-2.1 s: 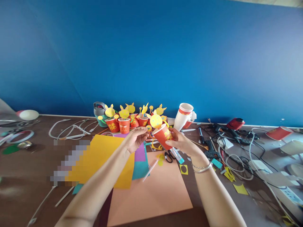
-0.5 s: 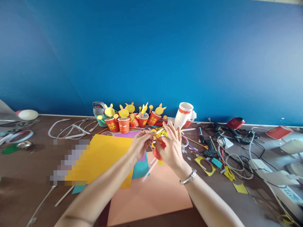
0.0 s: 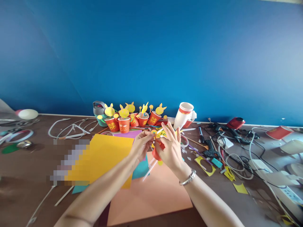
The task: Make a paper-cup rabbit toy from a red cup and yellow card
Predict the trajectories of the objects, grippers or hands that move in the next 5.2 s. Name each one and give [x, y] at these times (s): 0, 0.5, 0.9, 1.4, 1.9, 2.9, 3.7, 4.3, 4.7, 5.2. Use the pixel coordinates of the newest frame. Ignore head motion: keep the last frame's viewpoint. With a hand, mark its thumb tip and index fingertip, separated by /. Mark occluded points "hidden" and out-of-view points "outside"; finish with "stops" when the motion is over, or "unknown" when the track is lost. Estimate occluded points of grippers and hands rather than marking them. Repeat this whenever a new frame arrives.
red paper cup with yellow rabbit figure: [158, 149] [157, 150] [161, 144] [155, 130] [157, 136] [158, 136] [152, 130] [153, 131] [154, 132] [155, 133]
left hand: [156, 134]/[150, 137] [156, 135]/[147, 131] [165, 156]/[167, 138] [157, 135]/[154, 125] [149, 127]/[150, 126] [159, 137]/[157, 126] [154, 131]/[152, 125] [155, 132]/[154, 124] [156, 133]/[154, 125] [158, 135]/[155, 127]
right hand: [159, 141]/[158, 146] [158, 142]/[158, 148] [163, 135]/[162, 139] [166, 133]/[174, 120] [159, 136]/[161, 128] [160, 136]/[159, 125] [154, 147]/[154, 149] [155, 148]/[154, 150] [156, 149]/[155, 152] [157, 150]/[156, 152]

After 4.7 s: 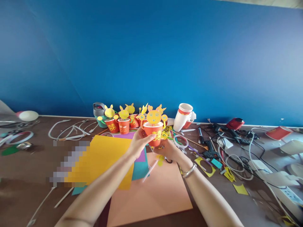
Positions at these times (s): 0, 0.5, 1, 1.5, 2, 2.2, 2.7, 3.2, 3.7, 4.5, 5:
red paper cup with yellow rabbit figure: [153, 133] [155, 133] [154, 133] [153, 132] [152, 132] [151, 131] [148, 128] [148, 128] [146, 126] [144, 126] [152, 132]
black-handled scissors: [169, 160] [169, 160] [169, 160] [169, 160] [169, 160] [169, 160] [167, 157] [167, 152] [175, 137] [171, 146] [167, 150]
left hand: [156, 134]/[154, 126] [157, 135]/[154, 128] [157, 135]/[154, 127] [156, 134]/[153, 126] [155, 133]/[153, 126] [154, 132]/[152, 124] [151, 129]/[148, 120] [150, 128]/[148, 121] [148, 127]/[147, 122] [146, 126]/[145, 122] [153, 132]/[153, 126]
right hand: [155, 150]/[155, 153] [156, 151]/[156, 153] [155, 152]/[155, 154] [154, 148]/[153, 149] [155, 150]/[154, 153] [154, 148]/[153, 150] [170, 157]/[168, 152] [170, 155]/[166, 146] [177, 143]/[172, 136] [178, 148]/[171, 147] [167, 154]/[162, 153]

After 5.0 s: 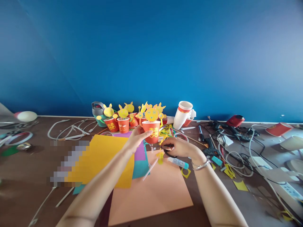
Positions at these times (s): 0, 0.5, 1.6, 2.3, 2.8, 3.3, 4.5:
red paper cup with yellow rabbit figure: [151, 131] [153, 132] [131, 122] [133, 125] stops
black-handled scissors: [167, 149] [166, 151] [169, 146] [170, 145] [170, 143] [170, 141] [169, 150]
left hand: [153, 130]/[152, 125] [155, 133]/[154, 127] [136, 122]/[129, 121] [137, 127]/[128, 122] [134, 126]/[126, 125] [142, 129]/[141, 128] [161, 164]/[160, 163]
right hand: [167, 152]/[162, 152] [164, 155]/[160, 153] [171, 149]/[169, 147] [171, 148]/[170, 147] [171, 149]/[171, 141] [170, 144]/[170, 139] [170, 148]/[167, 143]

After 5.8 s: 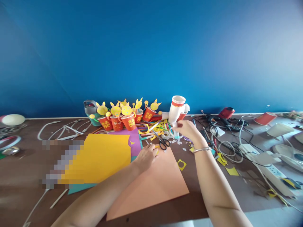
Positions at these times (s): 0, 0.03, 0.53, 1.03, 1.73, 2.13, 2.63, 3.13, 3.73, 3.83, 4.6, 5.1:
small yellow card circle: [156, 155] [156, 155] [156, 155] [154, 154] [150, 146] [151, 148] [153, 152] stops
left hand: [157, 155]/[157, 154] [157, 155]/[157, 155] [156, 156]/[156, 154] [154, 156]/[153, 154] [147, 145]/[150, 147] [147, 146]/[150, 148] [151, 150]/[151, 151] [150, 149]/[152, 149] [148, 152]/[154, 146] [147, 148]/[152, 145] [145, 142]/[149, 138] [144, 141]/[146, 139]
right hand: [174, 130]/[177, 131] [175, 125]/[178, 126] [175, 130]/[178, 129] [166, 142]/[166, 142] [162, 144]/[159, 148] [162, 146]/[161, 151] [161, 148]/[160, 151] [162, 149]/[162, 153] [166, 137]/[165, 140] [165, 142]/[165, 144] [163, 145]/[163, 142] [162, 144]/[161, 142]

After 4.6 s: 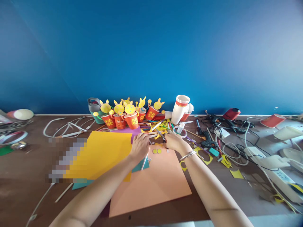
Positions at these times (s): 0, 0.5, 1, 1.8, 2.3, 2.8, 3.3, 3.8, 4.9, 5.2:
white marker with green end: hidden hidden hidden [159, 130] [160, 133] [168, 132] [169, 145] stops
left hand: [147, 141]/[152, 137] [147, 139]/[149, 138] [147, 140]/[150, 139] [150, 139]/[153, 136] [153, 141]/[156, 133] [152, 147]/[154, 149] [151, 148]/[154, 148] [154, 148]/[154, 148] stops
right hand: [165, 145]/[166, 142] [165, 144]/[164, 141] [164, 144]/[164, 144] [152, 130]/[153, 137] [151, 130]/[150, 135] [159, 128]/[159, 133] [160, 140]/[161, 145] [157, 146]/[163, 149] stops

